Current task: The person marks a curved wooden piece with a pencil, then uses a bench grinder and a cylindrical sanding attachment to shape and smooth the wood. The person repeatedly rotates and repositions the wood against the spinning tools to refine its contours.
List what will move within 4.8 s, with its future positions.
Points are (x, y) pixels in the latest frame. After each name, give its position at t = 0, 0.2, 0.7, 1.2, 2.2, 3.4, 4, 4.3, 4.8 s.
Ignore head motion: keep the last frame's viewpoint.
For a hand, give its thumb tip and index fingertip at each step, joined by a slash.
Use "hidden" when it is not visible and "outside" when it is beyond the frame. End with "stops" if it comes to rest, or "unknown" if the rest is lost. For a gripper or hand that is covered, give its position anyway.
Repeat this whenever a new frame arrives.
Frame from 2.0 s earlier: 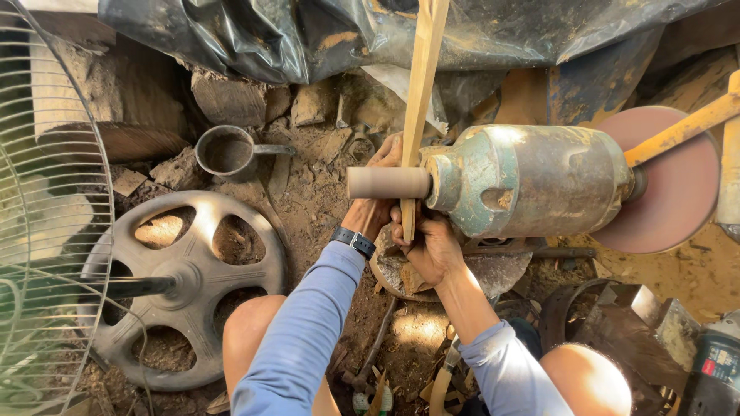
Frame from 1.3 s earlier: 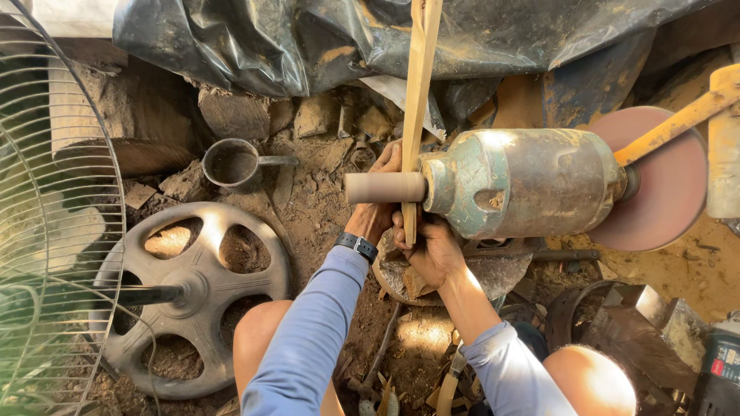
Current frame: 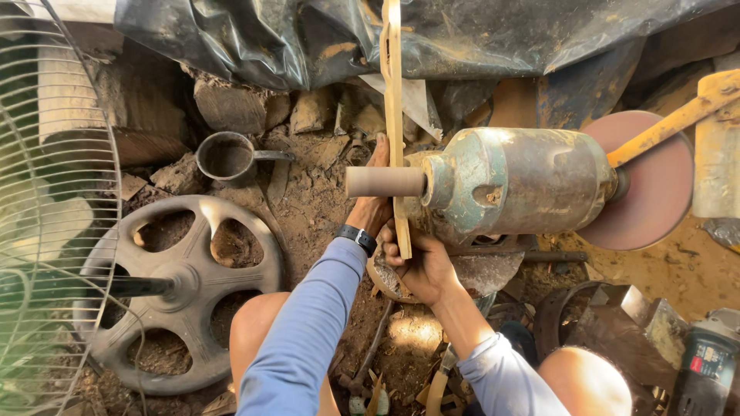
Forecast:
curved wooden piece: (394, 121) (396, 115) (395, 116) (390, 155) (394, 300) (359, 219) (410, 106) (430, 88) (425, 88)
left hand: (380, 135)/(401, 146) (380, 122)/(399, 136) (380, 122)/(398, 128) (379, 170)/(394, 185) (378, 299)/(397, 305) (341, 235)/(349, 230) (369, 190)/(379, 180) (378, 168)/(392, 172) (385, 154)/(398, 159)
right hand: (407, 229)/(392, 224) (407, 221)/(396, 215) (409, 223)/(400, 215) (397, 269)/(395, 259) (401, 404)/(392, 393) (395, 335)/(405, 345) (379, 233)/(381, 243) (387, 216)/(385, 199) (388, 205)/(390, 205)

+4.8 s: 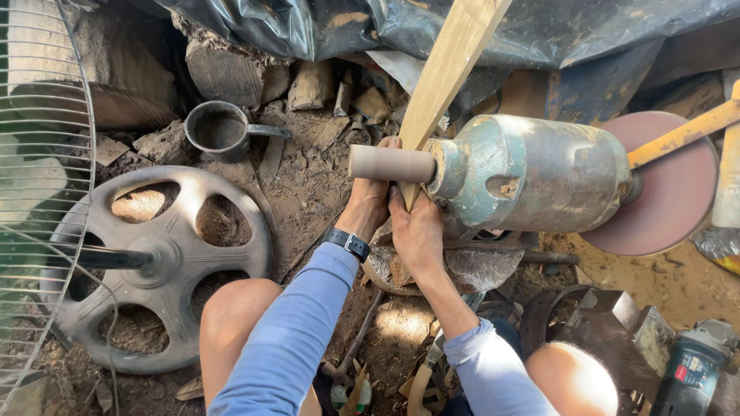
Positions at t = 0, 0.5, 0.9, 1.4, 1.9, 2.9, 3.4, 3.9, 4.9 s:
curved wooden piece: (442, 69) (432, 74) (414, 93) (396, 135) (376, 200) (342, 243) (350, 168) (381, 104) (384, 81)
left hand: (393, 138)/(406, 145) (385, 148)/(395, 149) (382, 174)/(392, 170) (370, 226)/(381, 222) (359, 286)/(367, 277) (332, 256)/(366, 267) (346, 208)/(365, 197) (386, 170)/(396, 160) (390, 130)/(401, 117)
right hand: (394, 192)/(396, 192) (395, 196)/(393, 203) (394, 218)/(392, 229) (387, 276)/(384, 269) (376, 342)/(378, 326) (384, 363)/(372, 374) (376, 289)/(367, 275) (404, 228)/(389, 221) (420, 193)/(404, 192)

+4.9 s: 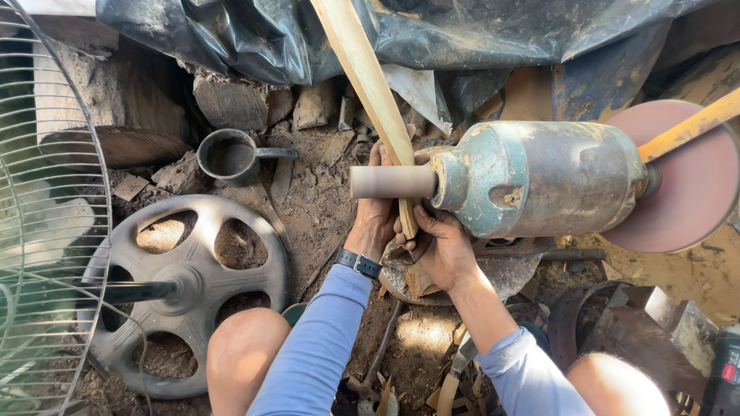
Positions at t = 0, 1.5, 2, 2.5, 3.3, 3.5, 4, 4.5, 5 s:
curved wooden piece: (376, 98) (400, 228) (407, 293) (358, 314) (377, 370) (402, 356) (419, 351) (420, 341) (425, 332)
left hand: (386, 146)/(397, 131) (396, 276)/(414, 270) (407, 368)/(419, 345) (339, 336)/(377, 350) (326, 280)/(335, 248) (310, 253)/(305, 234) (391, 229)/(399, 220) (398, 199)/(408, 191) (398, 190)/(407, 188)
right hand: (421, 206)/(405, 206) (407, 348)/(394, 331) outside/(400, 381) (419, 409)/(400, 408) (375, 410)/(389, 335) (400, 373)/(398, 333) (417, 299)/(407, 303) (418, 269)/(405, 285) (422, 248)/(406, 272)

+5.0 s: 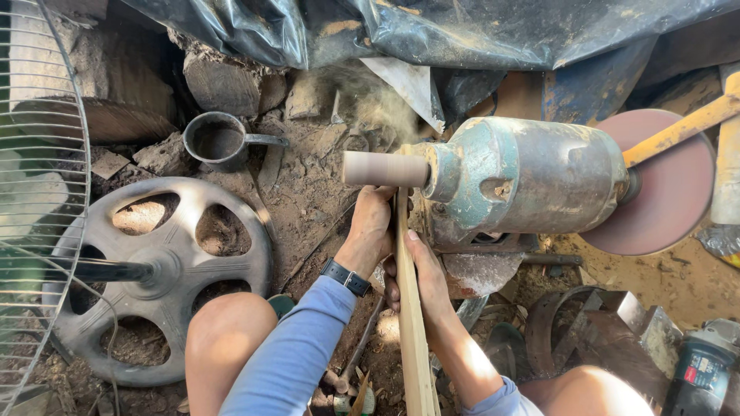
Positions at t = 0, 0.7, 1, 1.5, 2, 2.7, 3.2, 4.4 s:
curved wooden piece: (413, 318) (410, 320) (404, 323) (406, 325) (412, 319) (418, 304) (418, 318) (405, 339)
left hand: (392, 180)/(400, 179) (389, 187)/(401, 181) (394, 207)/(405, 199) (392, 205)/(401, 195) (391, 189)/(399, 177) (391, 174)/(402, 171) (397, 178)/(405, 174) (393, 213)/(407, 206)
right hand: (413, 235)/(397, 258) (408, 253)/(396, 267) (411, 279)/(395, 266) (410, 275)/(399, 290) (414, 252)/(400, 275) (417, 221)/(400, 246) (418, 237)/(401, 257) (408, 282)/(399, 292)

